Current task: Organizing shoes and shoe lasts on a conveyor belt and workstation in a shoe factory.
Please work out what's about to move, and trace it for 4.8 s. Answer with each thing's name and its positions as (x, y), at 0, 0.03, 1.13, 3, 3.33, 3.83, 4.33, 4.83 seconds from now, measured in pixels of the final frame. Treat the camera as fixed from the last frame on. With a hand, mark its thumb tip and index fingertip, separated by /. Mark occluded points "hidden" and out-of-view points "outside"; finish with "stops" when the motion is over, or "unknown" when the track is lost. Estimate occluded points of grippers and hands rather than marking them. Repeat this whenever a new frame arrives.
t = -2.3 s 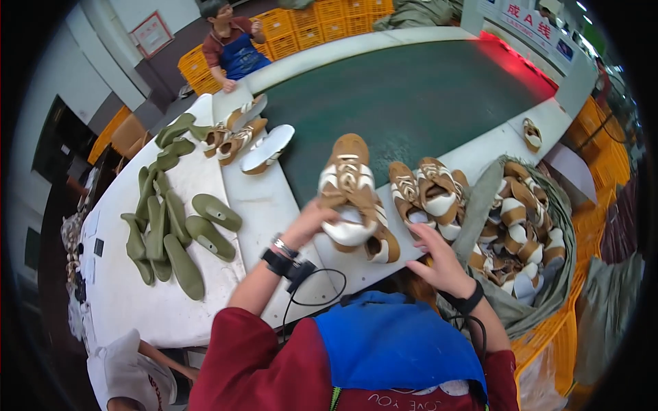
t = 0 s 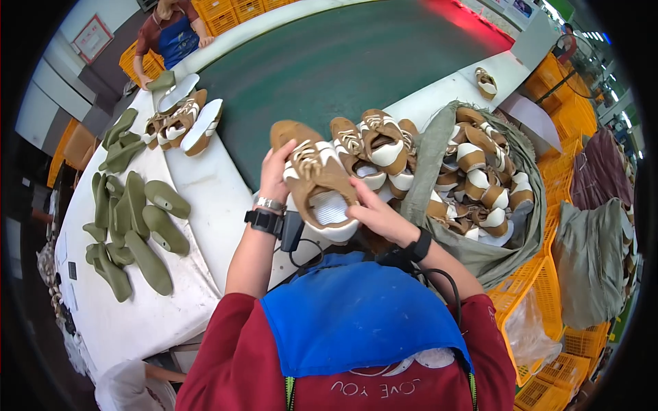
brown and white sneaker: (314, 183) (307, 183) (278, 205) stops
brown and white sneaker: (324, 184) (324, 184) (324, 184) (324, 184) (352, 179) (343, 171) (344, 159) (344, 159)
brown and white sneaker: hidden hidden (453, 233) (314, 191) (317, 197) stops
brown and white sneaker: hidden hidden hidden (454, 180) (454, 180) (454, 180) (450, 173) (479, 135)
left hand: (288, 141)/(291, 143) (281, 144)/(284, 146) (276, 195)/(266, 184) (271, 222)/(264, 206) (271, 223)/(261, 207) (268, 228)/(259, 213) (265, 207)/(256, 191) (303, 205)/(300, 188)
right hand: (347, 211)/(344, 183) (340, 210)/(338, 185) (461, 254)/(469, 239) (331, 232)/(325, 216) (356, 213)/(364, 187) (358, 186)/(369, 187) (446, 168)/(451, 148) (494, 133)/(510, 108)

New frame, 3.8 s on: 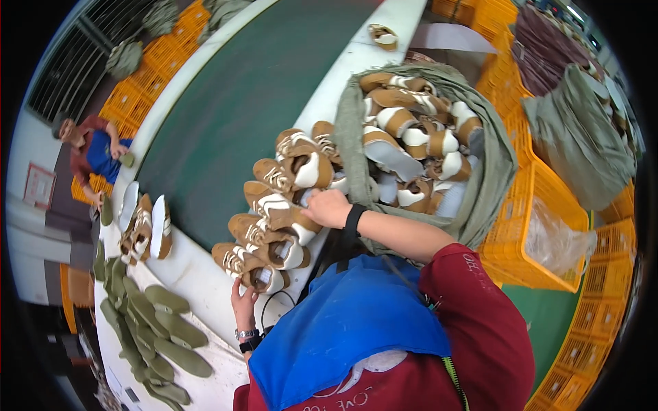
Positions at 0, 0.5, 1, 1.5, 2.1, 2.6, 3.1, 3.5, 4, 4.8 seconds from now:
brown and white sneaker: (392, 154) (386, 150) (383, 103) (225, 240) (171, 275) (179, 237) (187, 207) (185, 185) stops
green shoe last: (168, 300) (168, 300) (168, 300) (168, 300) (168, 300) (168, 300) (169, 299) (192, 290) (208, 184) (209, 158)
left hand: (252, 288)/(239, 277) (238, 272)/(225, 262) (259, 261)/(251, 247) (240, 280)/(240, 263) (205, 295)/(186, 283) (184, 272)/(176, 266) (173, 302)/(161, 304) (197, 307)/(189, 305) (177, 233)/(177, 225) (190, 245)/(181, 231)
right hand: (304, 214)/(316, 208) (376, 151)/(372, 128) (392, 95)/(399, 55) (266, 251)/(229, 258) (200, 300)/(179, 287) (202, 249)/(199, 242) (203, 210)/(198, 206) (189, 296)/(193, 286) (206, 175)/(207, 191) (224, 157)/(225, 151)

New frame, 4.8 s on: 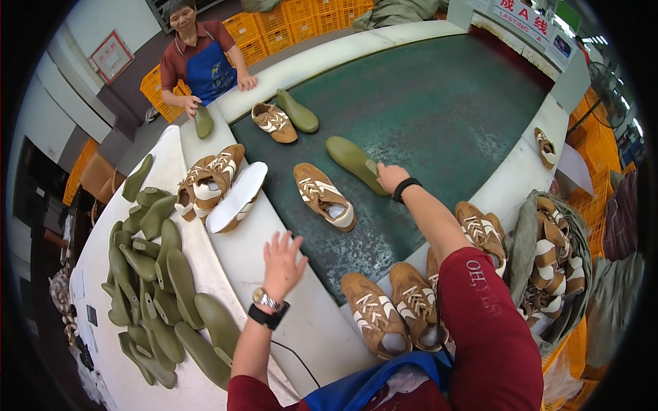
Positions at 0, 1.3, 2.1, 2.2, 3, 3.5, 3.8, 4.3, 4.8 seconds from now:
green shoe last: (358, 164) (402, 194) stops
green shoe last: (219, 327) (219, 327) (309, 281) (320, 244) (345, 243) stops
brown and white sneaker: hidden hidden hidden hidden (548, 281) (537, 269) (541, 292) (431, 276) (314, 181)
left hand: (303, 260)/(300, 238) (308, 380)/(291, 365) (305, 307)/(283, 284) (316, 261)/(301, 237) (334, 263)/(325, 240) (503, 343)/(510, 320) (531, 315)/(521, 298) (435, 300)/(431, 274) (389, 268)/(384, 250)
right hand: (380, 178)/(383, 171) (347, 217)/(346, 208) (487, 291)/(481, 276) (512, 324)/(512, 309) (554, 288)/(554, 282) (530, 285)/(541, 263) (521, 346)/(541, 328) (507, 332)/(522, 308) (545, 248)/(549, 233)

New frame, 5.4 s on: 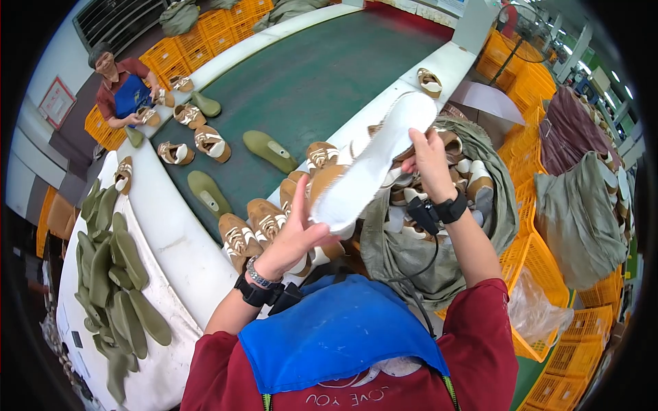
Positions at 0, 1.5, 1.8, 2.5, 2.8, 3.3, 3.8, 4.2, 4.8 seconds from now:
brown and white sneaker: (370, 162) (130, 186) stops
brown and white sneaker: hidden (436, 135) (302, 157) (153, 197) (152, 186) stops
brown and white sneaker: (430, 135) (430, 135) (430, 135) (430, 135) (430, 135) (416, 139) (403, 138) (296, 169) (131, 211)
left hand: (328, 222)/(308, 181) (346, 221)/(345, 181) (339, 212)/(332, 189) (149, 218)/(149, 225) (224, 220)/(222, 211) (297, 254)/(295, 240) (332, 220)/(318, 176) (301, 240)/(257, 202) (133, 224)/(134, 220)
right hand: (413, 128)/(410, 131) (464, 149)/(460, 154) (353, 174)/(340, 179) (384, 174)/(378, 169) (446, 151)/(444, 144) (424, 137)/(427, 148) (405, 155)/(404, 159) (311, 191)/(300, 195) (375, 168)/(371, 168)

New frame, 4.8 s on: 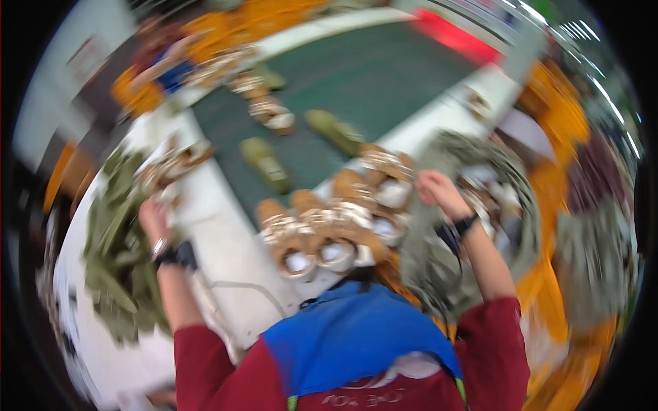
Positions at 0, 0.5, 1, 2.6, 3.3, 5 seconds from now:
brown and white sneaker: (509, 217) (509, 216) (530, 207) (368, 200) (318, 208) (302, 223)
left hand: (165, 187)/(168, 183) (339, 257)/(343, 241) (366, 257)/(371, 238) (366, 233)/(365, 214) (302, 205)/(308, 196) (237, 235)/(263, 229)
right hand: (432, 188)/(428, 187) (506, 222)/(514, 208) (541, 207)/(550, 186) (407, 235)/(405, 211) (361, 258)/(355, 234) (358, 150)/(366, 140)

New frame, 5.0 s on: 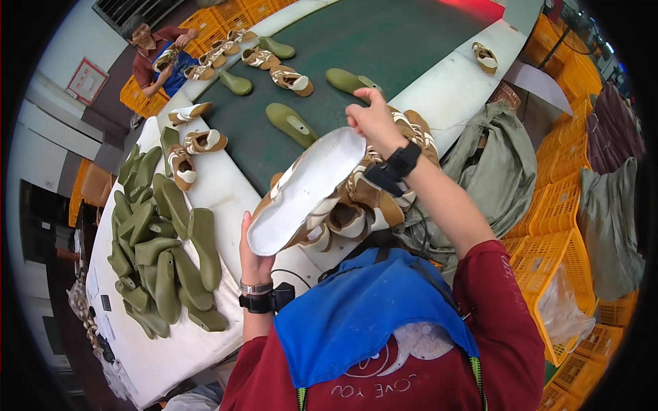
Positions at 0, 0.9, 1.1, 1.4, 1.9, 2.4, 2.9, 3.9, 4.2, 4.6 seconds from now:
brown and white sneaker: (305, 192) (283, 182) (266, 183) (257, 172) (312, 140) (316, 148) (312, 158) (268, 115) stops
green shoe last: (205, 247) (205, 247) (205, 247) (205, 247) (205, 247) (205, 247) (205, 247) (203, 233) (205, 246) (205, 246)
gray-green woven sack: (475, 185) (475, 185) (475, 185) (475, 185) (475, 185) (475, 185) (475, 185) (475, 185) (475, 185) (502, 186)
left hand: (243, 215)/(269, 205) (233, 207)/(252, 204) (235, 209)/(245, 204) (264, 213)/(254, 194) (329, 219)/(330, 205) (283, 180)/(303, 170) (284, 188)/(301, 179) (207, 246)/(194, 239) (238, 204)/(232, 190) (433, 214)/(435, 182)
right hand: (348, 107)/(356, 97) (380, 151)/(374, 148) (385, 156)/(380, 154) (390, 158)/(384, 155) (328, 186)/(324, 153) (328, 179)/(331, 137) (324, 191)/(326, 146) (308, 140)/(299, 131) (470, 168)/(477, 149) (484, 166)/(500, 156)

